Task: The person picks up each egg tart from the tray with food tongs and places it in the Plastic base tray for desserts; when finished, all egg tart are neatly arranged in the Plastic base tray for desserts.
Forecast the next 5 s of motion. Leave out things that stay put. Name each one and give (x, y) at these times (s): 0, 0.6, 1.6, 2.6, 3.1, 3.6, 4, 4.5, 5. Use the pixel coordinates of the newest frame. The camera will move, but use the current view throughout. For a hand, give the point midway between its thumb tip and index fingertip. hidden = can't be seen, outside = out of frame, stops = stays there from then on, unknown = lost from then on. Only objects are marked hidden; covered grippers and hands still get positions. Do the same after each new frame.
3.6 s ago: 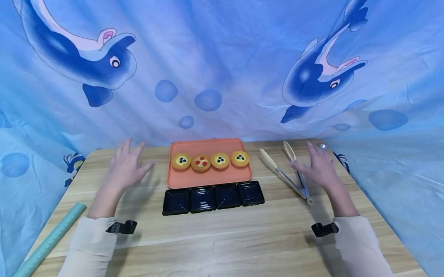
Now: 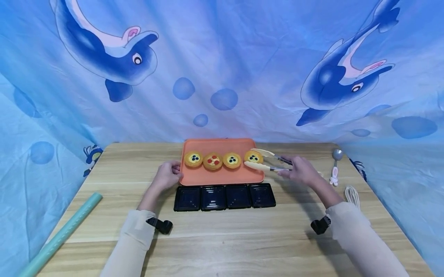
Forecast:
food tongs with cream tips: (274, 163) (284, 160) (294, 187) (293, 194) (290, 187) (272, 166) (258, 162) (255, 164) (256, 160)
egg tart with blueberries: (254, 158) (261, 155) (267, 183) (264, 192) stops
right hand: (276, 165) (286, 162) (298, 189) (297, 196) (295, 189) (275, 167) (260, 164) (255, 166) (259, 162)

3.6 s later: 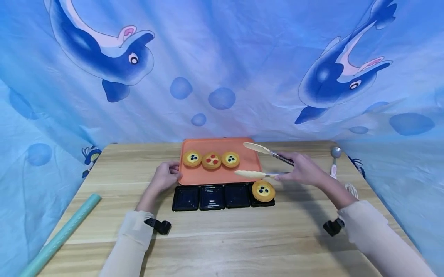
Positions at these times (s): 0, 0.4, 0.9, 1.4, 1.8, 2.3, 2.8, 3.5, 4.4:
food tongs with cream tips: (271, 165) (256, 161) (254, 163) (255, 159) (257, 162) (265, 175) (265, 185) (263, 190) (264, 177)
egg tart with blueberries: (231, 159) (231, 159) (231, 159) (232, 156) (233, 159) (238, 175) (237, 185) (237, 192) (237, 192)
right hand: (274, 166) (259, 163) (254, 165) (257, 161) (261, 163) (269, 178) (269, 187) (268, 192) (269, 178)

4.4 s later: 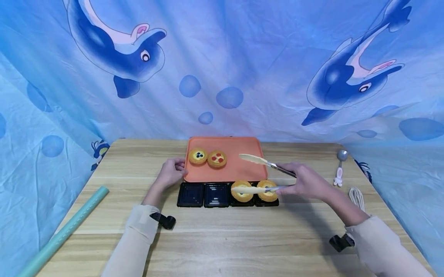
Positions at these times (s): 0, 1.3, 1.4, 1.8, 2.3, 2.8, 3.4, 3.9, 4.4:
food tongs with cream tips: (269, 177) (237, 160) (237, 161) (237, 159) (240, 158) (244, 166) (244, 178) (239, 186) (239, 187)
egg tart with red berries: (217, 159) (217, 159) (217, 159) (217, 158) (219, 158) (219, 166) (217, 179) (215, 189) (216, 190)
right hand: (274, 179) (238, 162) (238, 162) (238, 160) (242, 160) (246, 169) (246, 180) (243, 187) (241, 189)

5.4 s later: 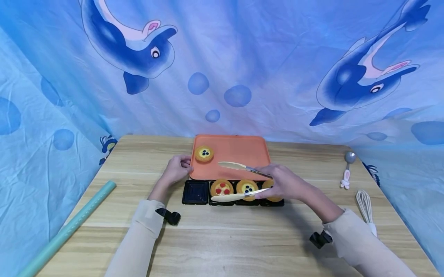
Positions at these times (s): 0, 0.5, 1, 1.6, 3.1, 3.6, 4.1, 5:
food tongs with cream tips: (248, 182) (245, 167) (233, 150) (224, 154) (231, 151) (228, 168) (222, 177) (219, 182)
egg tart with blueberries: (204, 154) (204, 154) (204, 154) (204, 154) (208, 149) (201, 169) (195, 180) (196, 187)
right hand: (250, 184) (246, 169) (232, 151) (224, 155) (230, 153) (229, 170) (223, 179) (219, 184)

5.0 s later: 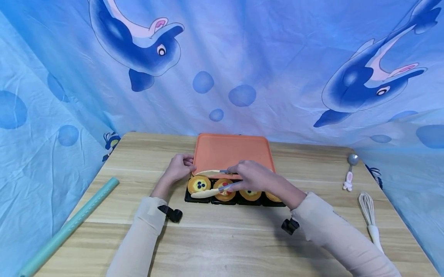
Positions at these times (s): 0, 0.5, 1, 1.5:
food tongs with cream tips: (223, 181) (222, 181) (278, 164) (313, 169)
right hand: (223, 183) (222, 182) (280, 168) (315, 173)

